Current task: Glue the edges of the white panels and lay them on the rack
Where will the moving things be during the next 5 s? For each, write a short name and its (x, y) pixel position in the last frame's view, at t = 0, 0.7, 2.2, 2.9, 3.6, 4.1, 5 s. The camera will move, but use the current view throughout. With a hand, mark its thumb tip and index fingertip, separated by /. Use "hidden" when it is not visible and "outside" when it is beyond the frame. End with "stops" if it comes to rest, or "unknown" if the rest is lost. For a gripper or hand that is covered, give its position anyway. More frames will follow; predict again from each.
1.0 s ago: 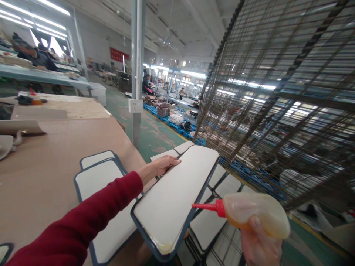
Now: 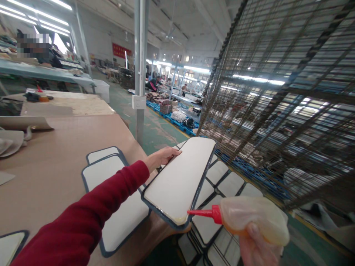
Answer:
glue squeeze bottle with red nozzle: (251, 218) (256, 208) (258, 221) (244, 217) (241, 173) (247, 181) (309, 211)
white panel with dark edging: (181, 180) (182, 168) (180, 173) (178, 171) (191, 183) (194, 188) (193, 179)
left hand: (184, 154)/(183, 155) (173, 151)/(171, 151) (165, 160)/(166, 159) (163, 159)/(165, 158) (187, 157)/(185, 156) (197, 162)/(194, 160) (189, 164)/(193, 161)
right hand: (249, 218)/(256, 209) (259, 204)/(258, 198) (253, 218)/(268, 220) (243, 216)/(251, 215) (243, 171)/(250, 168) (244, 181)/(255, 177) (325, 210)/(310, 202)

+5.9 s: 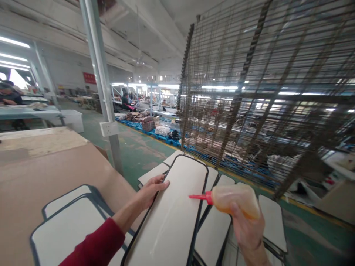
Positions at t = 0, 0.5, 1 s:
glue squeeze bottle with red nozzle: (237, 194) (220, 189) (204, 195)
white panel with dark edging: (172, 213) (167, 212) (162, 213)

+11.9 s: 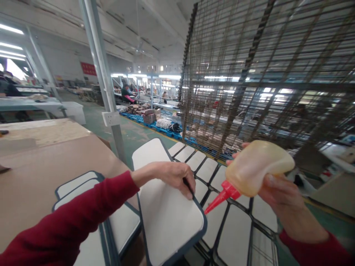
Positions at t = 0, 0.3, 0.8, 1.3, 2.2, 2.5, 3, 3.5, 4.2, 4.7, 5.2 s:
glue squeeze bottle with red nozzle: (256, 168) (251, 170) (243, 168) (237, 168) (247, 171) (245, 172) (240, 175) (236, 179) (241, 181) (240, 176) (229, 166)
white panel with dark edging: (165, 201) (169, 203) (169, 206) (165, 205) (152, 205) (150, 208) (146, 209) (144, 207) (140, 202) (147, 209) (150, 206)
left hand: (191, 202)/(193, 203) (197, 206)/(199, 208) (199, 208)/(202, 208) (195, 203)/(195, 202) (181, 176)/(174, 180) (180, 176)/(172, 180) (176, 174)/(170, 178) (172, 173)/(166, 177) (167, 165)/(161, 170) (160, 163)/(154, 169) (154, 165)/(149, 172)
right hand: (266, 171)/(249, 145) (259, 172)/(246, 149) (250, 168)/(233, 151) (242, 167)/(230, 150) (247, 173)/(250, 160) (243, 173)/(245, 160) (240, 178)/(242, 163) (235, 179)/(237, 163) (236, 185)/(239, 174) (236, 175)/(248, 171) (227, 164)/(232, 161)

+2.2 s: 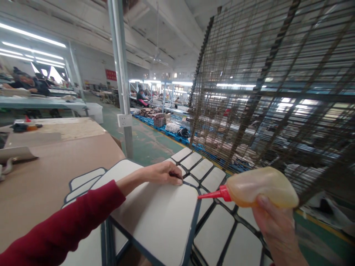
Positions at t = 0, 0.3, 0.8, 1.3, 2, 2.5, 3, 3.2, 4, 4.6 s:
glue squeeze bottle with red nozzle: (258, 189) (255, 189) (249, 192) (245, 195) (251, 199) (250, 193) (237, 180) (233, 180) (227, 187) (229, 192)
white panel with dark edging: (153, 211) (150, 213) (147, 213) (145, 212) (141, 206) (148, 214) (151, 211) (149, 211) (147, 216) (151, 212)
left hand: (185, 185)/(177, 187) (184, 184)/(176, 187) (180, 182)/(174, 185) (176, 179)/(169, 183) (172, 170)/(165, 175) (165, 168)/(159, 173) (159, 169)/(154, 176) (157, 170)/(152, 177) (159, 170)/(153, 173) (160, 165)/(158, 168)
right hand: (258, 190)/(262, 176) (253, 190)/(257, 176) (249, 195)/(253, 178) (244, 196)/(247, 178) (244, 202)/(248, 191) (245, 192)/(259, 188) (235, 177)/(242, 175) (233, 178)/(237, 176) (225, 186)/(230, 181) (225, 192)/(232, 181)

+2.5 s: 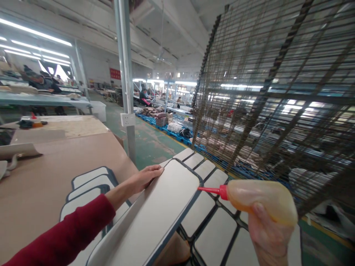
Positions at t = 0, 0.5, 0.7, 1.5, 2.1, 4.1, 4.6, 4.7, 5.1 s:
glue squeeze bottle with red nozzle: (258, 201) (244, 186) (240, 185) (234, 194) (236, 198) hidden hidden hidden (231, 208)
white panel with dark edging: (150, 218) (153, 214) (151, 215) (148, 219) (152, 215) (159, 199) (154, 192) (154, 190) (153, 185)
left hand: (169, 170)/(162, 175) (162, 171)/(156, 177) (160, 172)/(155, 179) (161, 172)/(156, 175) (163, 167)/(161, 170) (157, 155)/(161, 155) (151, 154)/(155, 154) (150, 153)/(153, 153) (145, 153)/(147, 152)
right hand: (253, 199)/(268, 196) (243, 183)/(249, 181) (240, 184)/(244, 181) (232, 192)/(237, 187) (232, 198)/(238, 187) unknown

